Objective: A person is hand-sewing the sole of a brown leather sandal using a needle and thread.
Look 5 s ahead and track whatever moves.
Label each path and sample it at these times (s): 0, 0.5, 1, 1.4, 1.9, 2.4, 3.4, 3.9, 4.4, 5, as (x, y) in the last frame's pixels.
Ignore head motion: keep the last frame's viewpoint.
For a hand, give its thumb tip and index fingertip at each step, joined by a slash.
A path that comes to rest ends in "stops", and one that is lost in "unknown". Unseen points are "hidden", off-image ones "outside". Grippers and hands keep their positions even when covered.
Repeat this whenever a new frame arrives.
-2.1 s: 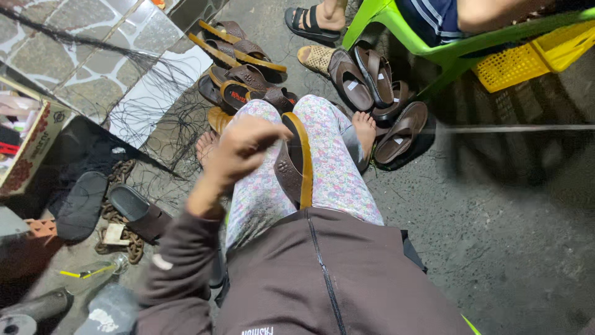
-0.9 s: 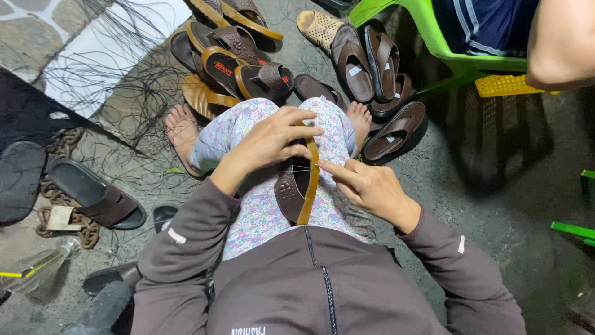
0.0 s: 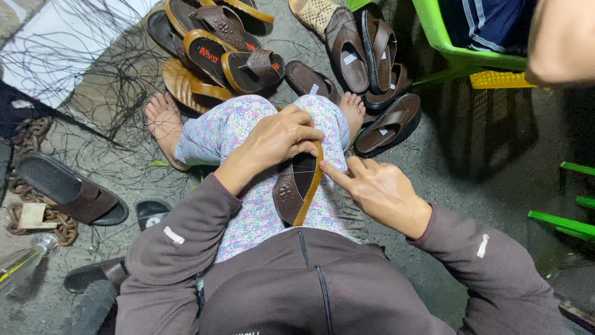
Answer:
wooden-handled sewing awl: (323, 166) (323, 164) (326, 169) (322, 173) (321, 169) (320, 170) (323, 175) (324, 175) (323, 176) (366, 181)
dark sewing thread: (301, 171) (301, 171) (301, 171) (301, 171) (301, 171) (301, 171) (292, 161) (287, 172) (302, 170) (341, 178)
left hand: (321, 159)/(320, 145) (324, 157)/(318, 149) (327, 165)/(323, 149) (321, 170)/(323, 151) (320, 164)/(323, 147) (320, 165)/(324, 148) (305, 192)/(306, 186) (309, 207)/(312, 208) (306, 184)/(306, 167) (305, 165)/(307, 157)
right hand: (351, 181)/(329, 170) (344, 183)/(326, 170) (345, 187)/(329, 177) (348, 194)/(326, 177) (343, 186)/(322, 177) (349, 186)/(324, 176) (337, 189)/(327, 180) (345, 188)/(331, 183) (345, 187)/(327, 179) (394, 205)/(370, 182)

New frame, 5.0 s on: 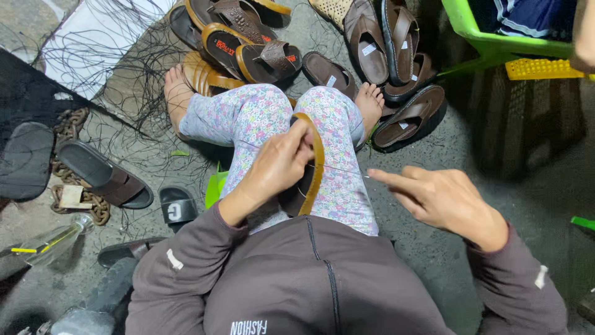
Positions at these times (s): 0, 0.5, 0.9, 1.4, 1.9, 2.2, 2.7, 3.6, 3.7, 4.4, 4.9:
wooden-handled sewing awl: (369, 174) (359, 182) (339, 200) (432, 199) (508, 198) (346, 175) (350, 164) hidden hidden (320, 161) (326, 158)
dark sewing thread: (342, 170) (329, 179) (318, 187) (307, 167) (314, 161) (315, 165) (308, 150) (302, 161) stops
left hand: (306, 155)/(307, 147) (299, 182)/(305, 182) (312, 187)/(307, 189) (298, 176)/(298, 181) (291, 170)/(304, 157) (306, 172)/(307, 171) (265, 62)/(271, 74) (73, 102)/(87, 109) (64, 116)/(83, 124) (309, 153)/(316, 130) (322, 152)/(321, 133)
right hand: (398, 199)/(372, 175) (336, 190)/(339, 184) (319, 212)/(320, 204) (365, 178)/(355, 167) (544, 170)/(537, 165) (328, 184)/(328, 171) (326, 178)/(326, 171) (412, 160)/(403, 143) (394, 160)/(390, 137) (338, 179)/(321, 167) (349, 175)/(330, 163)

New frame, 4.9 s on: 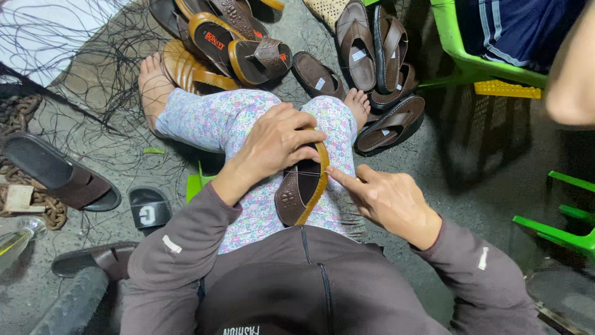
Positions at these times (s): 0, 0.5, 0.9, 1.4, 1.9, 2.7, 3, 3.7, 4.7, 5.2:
wooden-handled sewing awl: (330, 171) (330, 169) (329, 167) (329, 172) (328, 174) (361, 203) (341, 205) (509, 197) (347, 180) (369, 176)
dark sewing thread: (306, 173) (306, 173) (306, 173) (302, 162) (310, 171) (319, 180) (314, 180) (305, 168) (314, 158) (339, 182)
left hand: (325, 165)/(323, 144) (330, 159)/(325, 141) (329, 160)/(325, 140) (310, 193)/(318, 198) (311, 192)/(311, 170) (319, 187)/(313, 196) (313, 192)/(306, 196) (297, 179)/(301, 184) (310, 77)/(313, 82) (327, 187)/(328, 195)
right hand: (353, 190)/(333, 176) (355, 186)/(331, 172) (345, 184)/(332, 175) (346, 186)/(330, 177) (347, 187)/(330, 177) (334, 203)/(332, 198) (333, 213)/(330, 205) (515, 187)/(513, 182) (327, 189)/(326, 186) (348, 184)/(346, 181)

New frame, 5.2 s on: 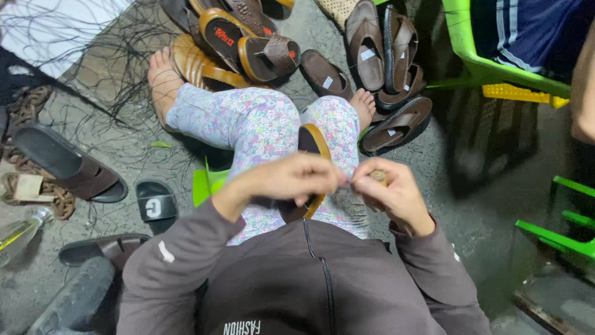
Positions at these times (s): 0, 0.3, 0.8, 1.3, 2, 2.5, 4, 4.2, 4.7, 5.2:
wooden-handled sewing awl: (377, 176) (338, 171) (335, 171) (338, 170) (335, 165) (334, 172) (381, 192) (367, 194) (347, 196) (473, 178)
dark sewing thread: (346, 181) (296, 167) (310, 169) (310, 169) (310, 169) (308, 171) (306, 162) (303, 163) (310, 165) (306, 166)
left hand: (335, 186)/(334, 194) (74, 81)/(105, 101) (321, 159)/(321, 137) (329, 163)/(328, 143) (334, 157)/(329, 140) (311, 194)/(311, 194) (314, 187)/(320, 186) (316, 194)/(315, 191) (315, 187)/(315, 192) (311, 185)/(309, 195)
right hand: (355, 184)/(353, 180) (355, 192)/(340, 175) (353, 189)/(336, 177) (358, 189)/(339, 175) (350, 182)/(335, 172) (352, 188)/(337, 178) (357, 203)/(358, 184) (340, 199)/(342, 193) (348, 203)/(343, 193) (482, 172)/(472, 160)

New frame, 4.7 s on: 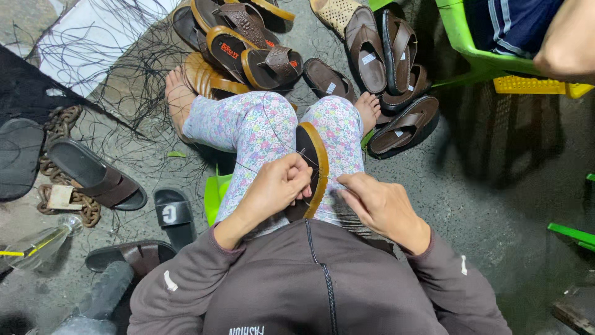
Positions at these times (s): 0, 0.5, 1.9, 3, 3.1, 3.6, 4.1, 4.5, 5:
wooden-handled sewing awl: (342, 187) (478, 170) (351, 161) (332, 166) stops
dark sewing thread: (301, 156) (303, 162) (314, 151) (283, 165) (287, 153) (287, 153) (287, 153) (304, 157) (305, 156)
left hand: (310, 180)/(310, 185) (306, 178)/(305, 188) (279, 71)/(283, 79) (134, 126)/(109, 116) (215, 127)/(207, 110) (328, 155)/(328, 141) (333, 153)/(327, 141) (317, 175)/(312, 174) (311, 166)/(320, 163)
right hand: (343, 194)/(338, 185) (487, 163)/(475, 151) (329, 179)/(331, 176) (354, 184)/(334, 168) (352, 182)/(332, 166) (357, 181)/(335, 167) (350, 175)/(333, 167) stops

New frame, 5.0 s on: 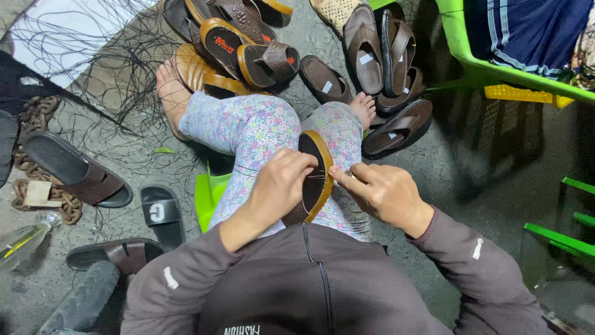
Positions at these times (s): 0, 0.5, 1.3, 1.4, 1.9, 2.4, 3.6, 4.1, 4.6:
wooden-handled sewing awl: (332, 172) (377, 181) (343, 209) (347, 208) (368, 200) (387, 193) (355, 172) (344, 172) (332, 171)
dark sewing thread: (314, 174) (350, 177) (330, 189) (329, 186) (315, 180) (331, 179) (327, 141) (290, 164) (280, 173)
left hand: (311, 173)/(320, 170) (321, 172)/(319, 158) (322, 192)/(316, 200) (317, 191)/(314, 199) (301, 186)/(293, 197) (302, 178)/(313, 171) (319, 53)/(324, 63) (171, 117)/(177, 136) (242, 137)/(242, 125)
right hand: (350, 184)/(335, 177) (408, 204)/(378, 182) (338, 214)/(338, 212) (342, 211)/(342, 198) (472, 157)/(460, 155) (361, 196)/(369, 171) (334, 186)/(331, 186) (389, 174)/(374, 151) (355, 187)/(334, 174)

